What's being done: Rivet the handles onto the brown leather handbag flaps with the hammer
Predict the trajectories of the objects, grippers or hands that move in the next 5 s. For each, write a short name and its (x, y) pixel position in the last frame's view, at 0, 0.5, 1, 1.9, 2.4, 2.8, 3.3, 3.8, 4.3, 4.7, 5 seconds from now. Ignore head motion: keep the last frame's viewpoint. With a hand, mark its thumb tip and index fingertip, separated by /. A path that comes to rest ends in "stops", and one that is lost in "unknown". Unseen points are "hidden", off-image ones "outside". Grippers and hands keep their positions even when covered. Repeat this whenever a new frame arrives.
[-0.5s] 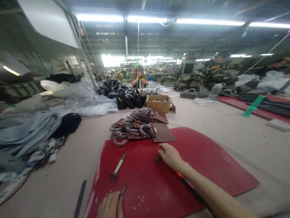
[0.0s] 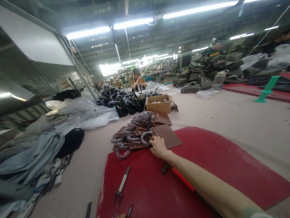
claw hammer with orange and black handle: (187, 182) (187, 182) (187, 182) (187, 182) (187, 182) (187, 182) (189, 179) (193, 177) stops
brown leather flap with handle: (164, 137) (166, 143) (159, 216) (156, 215) (158, 212) (154, 211) (151, 209) (151, 209) (151, 209) (150, 212) (155, 214)
small metal rod punch: outside (129, 216) outside outside outside outside outside outside outside outside outside
right hand: (152, 148)/(150, 145) (174, 151)/(167, 154) outside outside/(186, 202) outside outside (193, 191)/(188, 179) outside/(182, 211) outside outside outside

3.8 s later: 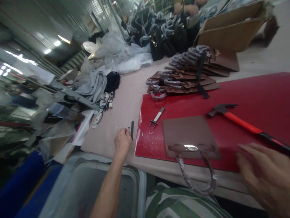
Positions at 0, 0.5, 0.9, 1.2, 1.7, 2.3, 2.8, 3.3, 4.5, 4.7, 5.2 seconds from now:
brown leather flap with handle: (189, 140) (189, 140) (189, 142) (195, 145) (195, 148) (197, 153) stops
small metal rod punch: (128, 130) (128, 134) (128, 137) stops
two-pronged metal punch: (158, 117) (158, 117) (159, 116) (161, 122) (163, 138) (162, 142) (161, 147) stops
left hand: (128, 131)/(128, 132) (138, 125)/(136, 126) (161, 122)/(155, 121) (161, 126)/(159, 129) (170, 143)/(171, 141) (169, 147)/(169, 144) (169, 155)/(170, 150) (170, 154)/(171, 150) (169, 157)/(170, 154) (169, 156)/(170, 153) (170, 154)/(171, 152)
right hand: (230, 160)/(229, 153) (213, 170)/(216, 170) (207, 173)/(208, 177) (222, 172)/(206, 176) (200, 177)/(184, 168) (186, 174)/(181, 167) (190, 177)/(183, 170) (184, 172)/(179, 167) (185, 173)/(179, 167) (184, 171)/(180, 166) (185, 173)/(181, 175)

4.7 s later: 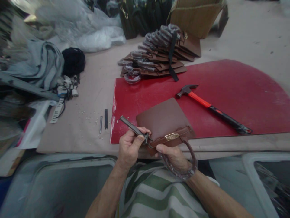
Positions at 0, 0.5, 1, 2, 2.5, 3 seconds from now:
brown leather flap with handle: (165, 128) (166, 128) (168, 129) (166, 128) (164, 119) (160, 115)
two-pronged metal punch: (134, 128) (135, 128) (135, 128) (133, 132) (134, 121) (141, 120)
left hand: (143, 135)/(145, 132) (144, 133)/(146, 131) (143, 134)/(146, 131) (143, 138)/(145, 135) (142, 128)/(145, 125) (144, 126)/(146, 123)
right hand: (157, 146)/(153, 142) (157, 147)/(155, 149) (159, 149)/(155, 150) (158, 149)/(155, 151) (154, 138)/(151, 140) (155, 136)/(151, 138)

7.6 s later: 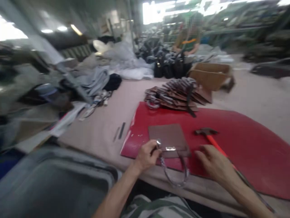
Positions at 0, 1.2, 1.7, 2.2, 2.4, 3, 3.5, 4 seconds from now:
brown leather flap with handle: (168, 142) hidden hidden (186, 156) (178, 155) (174, 154) stops
two-pronged metal punch: (158, 145) hidden hidden (175, 139) (169, 140) (173, 144) (170, 144) (169, 145)

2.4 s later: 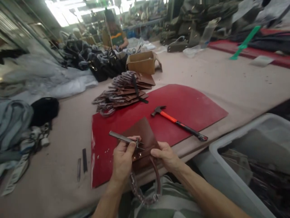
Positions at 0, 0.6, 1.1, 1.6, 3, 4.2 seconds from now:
brown leather flap with handle: (140, 145) (137, 147) (136, 147) (136, 148) (134, 146) (130, 141)
two-pronged metal punch: (125, 139) (128, 141) (127, 143) (127, 143) (130, 140) (139, 139)
left hand: (135, 140)/(136, 138) (139, 143)/(140, 141) (137, 146)/(138, 144) (137, 147)/(138, 144) (139, 144)/(141, 142) (143, 142)/(144, 139)
right hand: (153, 151)/(149, 153) (150, 153)/(148, 155) (150, 153)/(150, 156) (148, 153)/(149, 156) (149, 154)/(147, 155) (162, 136)/(161, 138)

